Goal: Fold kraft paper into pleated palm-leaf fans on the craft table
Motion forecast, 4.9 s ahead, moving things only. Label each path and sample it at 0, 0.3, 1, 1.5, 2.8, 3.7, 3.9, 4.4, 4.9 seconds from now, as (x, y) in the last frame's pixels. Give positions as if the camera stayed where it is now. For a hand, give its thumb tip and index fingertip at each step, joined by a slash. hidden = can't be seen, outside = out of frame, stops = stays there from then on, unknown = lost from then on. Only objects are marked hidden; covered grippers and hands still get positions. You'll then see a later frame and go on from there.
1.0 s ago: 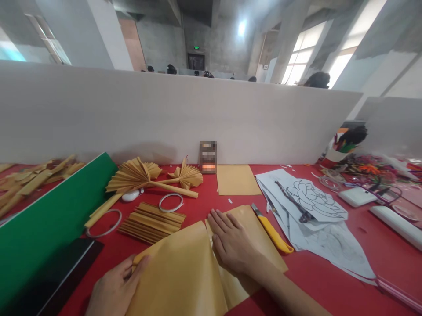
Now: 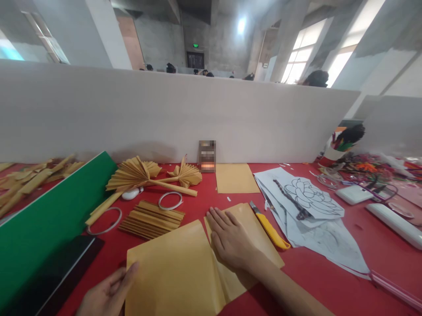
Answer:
kraft paper sheet: (173, 272) (173, 267) (174, 255) (174, 258) (156, 252) (176, 256) (176, 256) (181, 248) (176, 266)
kraft paper sheet: (247, 246) (244, 246) (233, 219) (232, 219) (231, 221) (228, 220) (229, 221) (250, 224) (211, 246)
right hand: (213, 233)/(206, 215) (213, 229)/(207, 211) (209, 225)/(202, 210) (210, 224)/(203, 209) (214, 217)/(209, 204) (235, 197)/(234, 184) (231, 199)/(234, 188) (265, 191)/(258, 192) (225, 211)/(230, 219)

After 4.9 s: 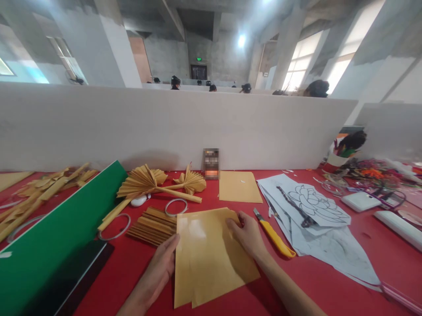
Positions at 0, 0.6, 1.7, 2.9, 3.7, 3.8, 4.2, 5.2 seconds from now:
kraft paper sheet: (183, 272) (179, 269) (194, 258) (191, 258) (176, 268) (175, 266) (177, 263) (208, 262)
kraft paper sheet: (216, 253) (213, 255) (206, 253) (204, 254) (204, 256) (204, 254) (207, 254) (230, 202)
left hand: (186, 236)/(191, 235) (193, 243)/(197, 234) (190, 243)/(191, 231) (188, 241)/(190, 240) (187, 250)/(192, 239) (190, 254)/(193, 234) (186, 254)/(184, 229) (172, 275)/(195, 269)
right hand: (230, 218)/(235, 226) (225, 216)/(226, 226) (237, 231)/(228, 220) (214, 274)/(208, 245) (217, 273)/(209, 250) (217, 272)/(209, 250) (219, 270)/(209, 252) (237, 221)/(233, 199)

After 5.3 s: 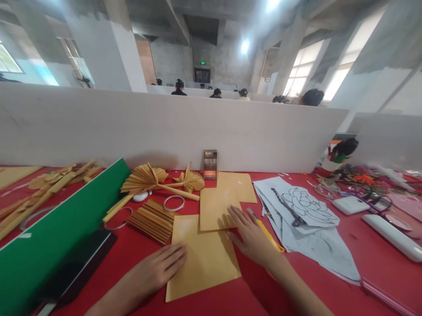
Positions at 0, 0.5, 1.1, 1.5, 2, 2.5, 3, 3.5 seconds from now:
kraft paper sheet: (202, 253) (202, 249) (201, 266) (202, 275) (194, 268) (184, 267) (185, 262) (186, 263)
left hand: (167, 262)/(190, 259) (171, 258)/(191, 252) (175, 275)/(195, 269) (169, 300)/(192, 283) (172, 280)/(169, 287) (154, 272)/(150, 287) (155, 269)/(153, 270) (151, 274)/(151, 277)
right hand: (233, 231)/(228, 209) (228, 229)/(219, 223) (229, 221)/(225, 219) (231, 268)/(220, 246) (227, 270)/(226, 275) (207, 245)/(210, 242) (209, 245)/(205, 235) (211, 242)/(203, 234)

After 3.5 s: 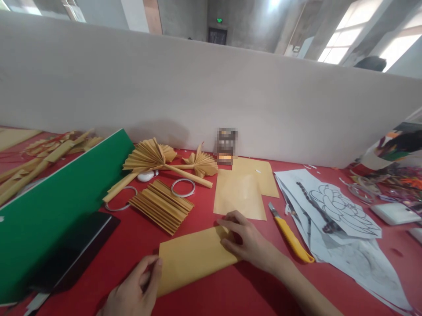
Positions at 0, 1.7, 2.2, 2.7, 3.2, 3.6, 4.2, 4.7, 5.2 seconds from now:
kraft paper sheet: (196, 257) (219, 271) (219, 272) (207, 266) (209, 266) (206, 266) (207, 266) (212, 262) (213, 262)
left hand: (157, 264)/(157, 264) (175, 284)/(192, 263) unknown
right hand: (227, 240)/(218, 229) (262, 305)/(245, 296) (257, 305)/(248, 301) (230, 248)/(229, 244) (230, 244)/(223, 236) (230, 242)/(225, 237) (229, 240)/(225, 236) (230, 234)/(227, 236) (229, 232)/(225, 231)

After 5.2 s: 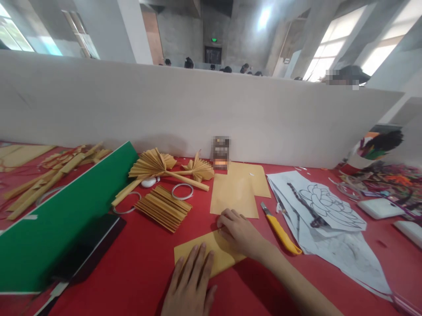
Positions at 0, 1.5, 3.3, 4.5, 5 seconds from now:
left hand: (206, 279)/(213, 255) outside/(186, 299) (189, 286)/(204, 273) (192, 275)/(203, 268) (193, 246)/(196, 244)
right hand: (224, 230)/(221, 229) outside/(204, 284) (236, 263)/(232, 262) (228, 262)/(227, 265) (228, 245)/(229, 248)

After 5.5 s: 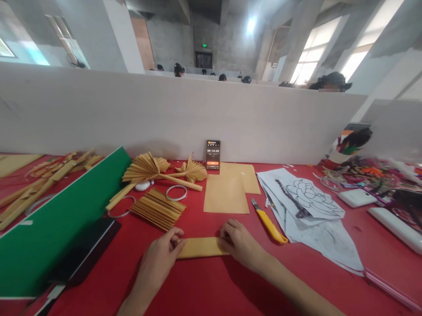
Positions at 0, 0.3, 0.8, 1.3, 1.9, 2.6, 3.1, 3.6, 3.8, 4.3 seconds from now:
kraft paper sheet: (203, 248) (204, 246) (207, 246) (208, 247) (207, 248) (209, 247) (208, 243) stops
left hand: (183, 239)/(183, 239) (179, 238)/(182, 229) (195, 271)/(206, 250) (180, 279)/(197, 260) (164, 272)/(186, 262) (187, 260)/(198, 252) (190, 248)/(196, 251) (187, 240)/(197, 237) (193, 258)/(213, 241) (198, 261)/(212, 242)
right hand: (223, 240)/(225, 241) (223, 238)/(223, 240) (226, 238)/(223, 239) (227, 270)/(213, 256) (221, 271)/(213, 262) (223, 262)/(217, 252) (225, 241)/(225, 247) (225, 237)/(224, 240) (225, 236)/(224, 240) (223, 252)/(211, 241)

